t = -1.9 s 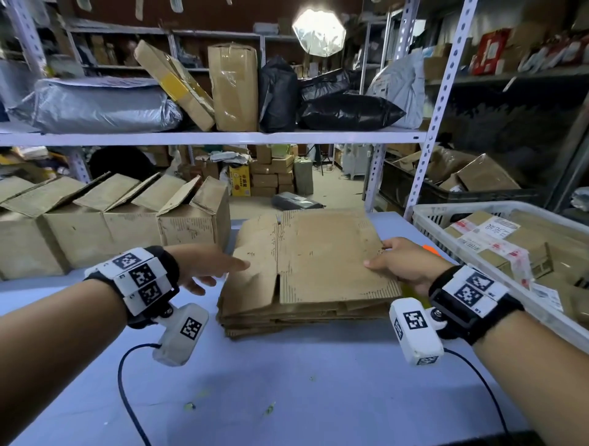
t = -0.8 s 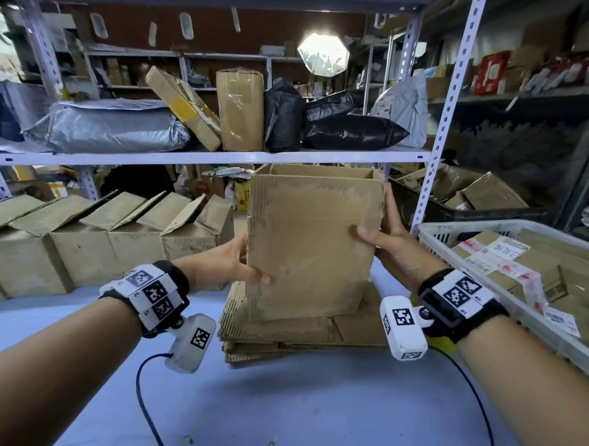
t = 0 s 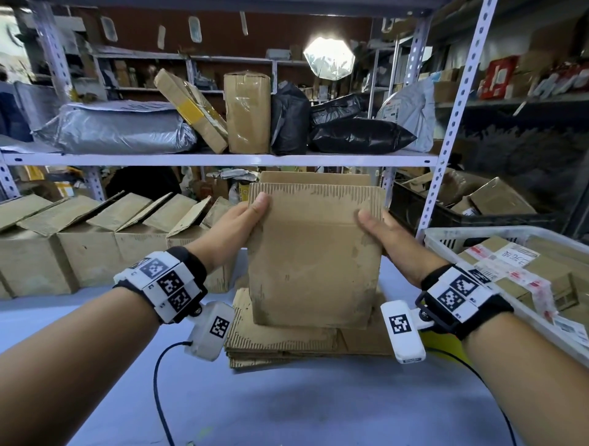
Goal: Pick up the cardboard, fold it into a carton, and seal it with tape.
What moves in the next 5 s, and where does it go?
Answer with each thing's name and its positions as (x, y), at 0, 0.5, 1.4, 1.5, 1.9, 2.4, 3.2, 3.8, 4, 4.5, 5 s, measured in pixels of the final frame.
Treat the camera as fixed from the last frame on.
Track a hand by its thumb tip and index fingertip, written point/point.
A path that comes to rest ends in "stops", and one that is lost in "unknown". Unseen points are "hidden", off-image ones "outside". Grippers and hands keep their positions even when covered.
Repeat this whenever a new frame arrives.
brown cardboard carton: (315, 250) (314, 258) (316, 272) (316, 271) (317, 273) (321, 270) (318, 267) stops
orange tape dispenser with tape roll: (442, 346) (442, 346) (442, 346) (442, 346) (450, 319) (432, 213) (358, 150) (356, 152) (358, 150) (354, 102) (347, 165)
left hand: (269, 193)/(279, 221) (275, 204)/(254, 163) (342, 223)/(326, 201) (343, 234)/(327, 201) (341, 236)/(327, 200) (342, 235)/(327, 200) (335, 231)/(325, 206) (301, 151)/(308, 164) (301, 151)/(305, 162) (270, 112)/(269, 115) (236, 192)/(230, 206)
right hand: (357, 212)/(358, 201) (361, 210)/(372, 180) (363, 210)/(341, 212) (365, 204)/(340, 210) (437, 298)/(457, 307) (432, 226)/(419, 220) (374, 163)/(358, 143) (370, 167)/(355, 139) (372, 163)/(354, 139) (380, 128)/(352, 102) (372, 157)/(344, 146)

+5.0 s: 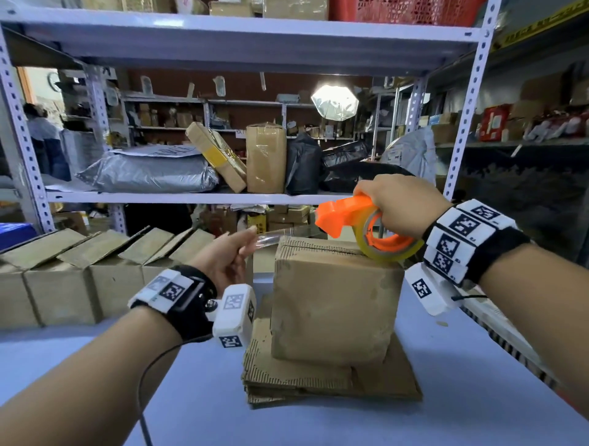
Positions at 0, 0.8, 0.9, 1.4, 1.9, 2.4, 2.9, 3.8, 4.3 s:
orange tape dispenser with tape roll: (368, 226) (357, 231) (354, 231) (352, 233) (356, 235) (354, 236) (360, 236) (462, 268) (424, 310)
left hand: (258, 232)/(253, 245) (273, 260)/(270, 278) (275, 261)/(270, 278) (270, 237)/(272, 240) (274, 243)/(296, 262) (327, 283)/(308, 227) (325, 287)/(315, 233) (322, 287)/(307, 233) (332, 290)/(331, 237)
right hand: (381, 203)/(356, 192) (366, 208)/(346, 198) (364, 209)/(344, 198) (362, 211)/(343, 199) (363, 214)/(344, 199) (364, 213)/(346, 204) (372, 211)/(357, 212) (467, 256)/(437, 245) (412, 310)/(403, 269)

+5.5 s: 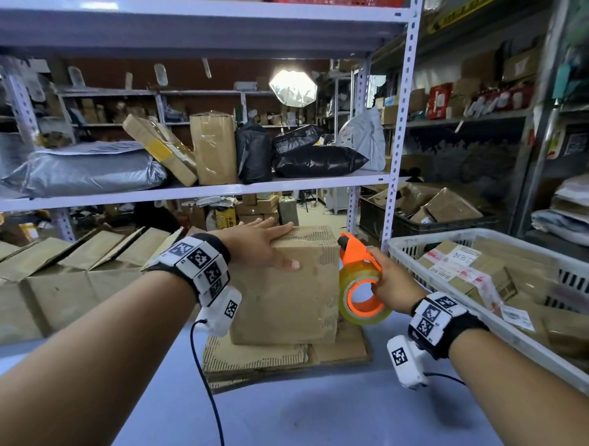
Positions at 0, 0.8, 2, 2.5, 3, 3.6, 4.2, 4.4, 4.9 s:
orange tape dispenser with tape roll: (362, 282) (382, 290) (384, 311) (361, 326) stops
left hand: (300, 265)/(293, 222) (298, 264)/(292, 223) (298, 263)/(289, 222) (300, 264)/(288, 221) (297, 229)/(279, 222) (277, 230)/(265, 234) (258, 230)/(258, 226) (261, 230)/(248, 225) (247, 232)/(234, 225)
right hand: (375, 282)/(356, 257) (395, 276)/(365, 261) (381, 306)/(402, 311) (322, 194)/(327, 191) (284, 232)/(294, 218) (312, 216)/(330, 214) (307, 230)/(312, 244) (285, 234)/(302, 242) (303, 235)/(309, 252)

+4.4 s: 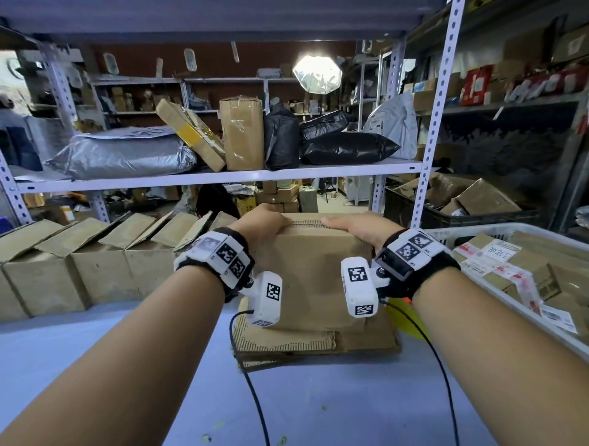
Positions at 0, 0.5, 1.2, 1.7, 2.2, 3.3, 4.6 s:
brown cardboard carton: (310, 274) (312, 274) (312, 234) (317, 254) (320, 273) (320, 288) (272, 223)
brown cardboard carton: (315, 340) (315, 340) (315, 340) (315, 340) (315, 340) (315, 340) (308, 311)
left hand: (291, 215)/(277, 210) (278, 217)/(263, 210) (265, 221)/(250, 221) (280, 279)/(253, 209) (282, 267)/(266, 220) (279, 257)/(285, 246) (267, 215)/(255, 187)
right hand: (316, 220)/(332, 229) (335, 222)/(339, 240) (359, 224)/(380, 199) (370, 279)/(363, 256) (357, 277)/(373, 245) (353, 253)/(348, 224) (299, 279)/(323, 232)

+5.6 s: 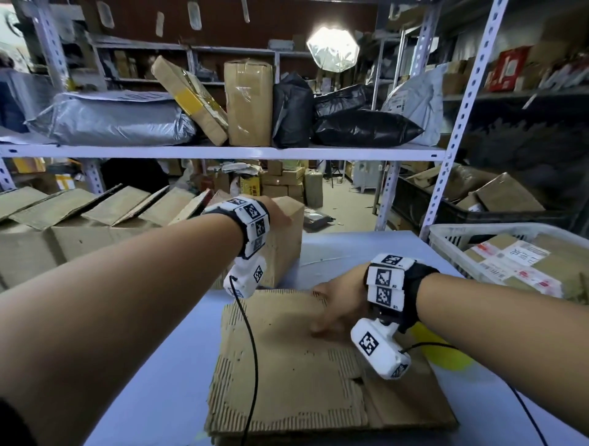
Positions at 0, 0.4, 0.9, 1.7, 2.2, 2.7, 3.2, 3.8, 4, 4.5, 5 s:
brown cardboard carton: (276, 241) (249, 237) (210, 240) (230, 230) stops
brown cardboard carton: (322, 363) (329, 362) (329, 362) (316, 345) (318, 303) (324, 255) (327, 257) (333, 270) (335, 276) (332, 281) (327, 285)
stack of flattened cardboard: (327, 423) (327, 405) stops
left hand: (294, 215)/(268, 195) (249, 194)/(234, 190) (237, 230)/(237, 210) (264, 343)/(282, 269) (257, 224)/(276, 211) (252, 189)/(237, 163) (278, 232)/(268, 208) (289, 259)/(277, 206) (288, 263)/(266, 203) (289, 267)/(289, 223) (272, 224)/(287, 230)
right hand: (308, 326)/(315, 301) (264, 229)/(288, 223) (263, 236)/(273, 220) (355, 324)/(370, 273) (379, 262)/(372, 267) (392, 238)/(387, 229) (398, 238)/(386, 227) (396, 218)/(369, 235) (403, 215)/(370, 235) (385, 228)/(368, 242) (401, 212)/(359, 228)

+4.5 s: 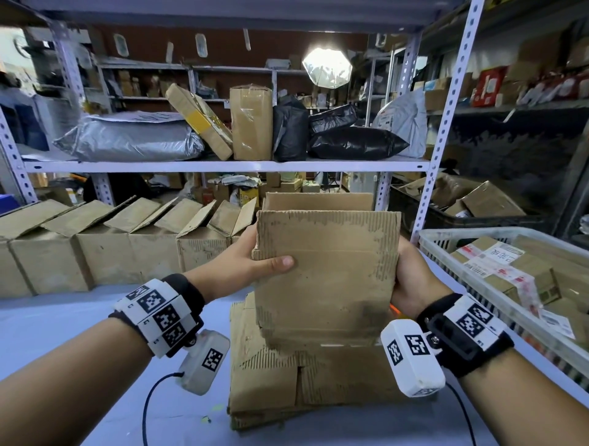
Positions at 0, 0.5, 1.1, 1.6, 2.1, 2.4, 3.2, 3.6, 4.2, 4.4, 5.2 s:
brown cardboard carton: (327, 273) (323, 277) (322, 287) (325, 289) (322, 292) (322, 290) (316, 292) (315, 293) (327, 287) stops
orange tape dispenser with tape roll: (395, 312) (395, 312) (395, 312) (395, 312) (430, 290) (428, 222) (380, 175) (388, 183) stops
left hand: (291, 260)/(290, 225) (276, 226)/(288, 232) (299, 226)/(293, 233) (349, 262)/(342, 222) (345, 263)/(340, 221) (346, 263)/(340, 221) (329, 272)/(336, 224) (328, 276)/(338, 230) (350, 259)/(343, 225) (333, 190)/(334, 194) (332, 178)/(337, 204)
right hand: (371, 228)/(357, 239) (384, 214)/(349, 229) (369, 227)/(353, 229) (398, 256)/(405, 246) (434, 297)/(439, 305) (422, 240)/(411, 226) (390, 178)/(383, 167) (386, 181)/(381, 168) (401, 184)/(393, 169) stops

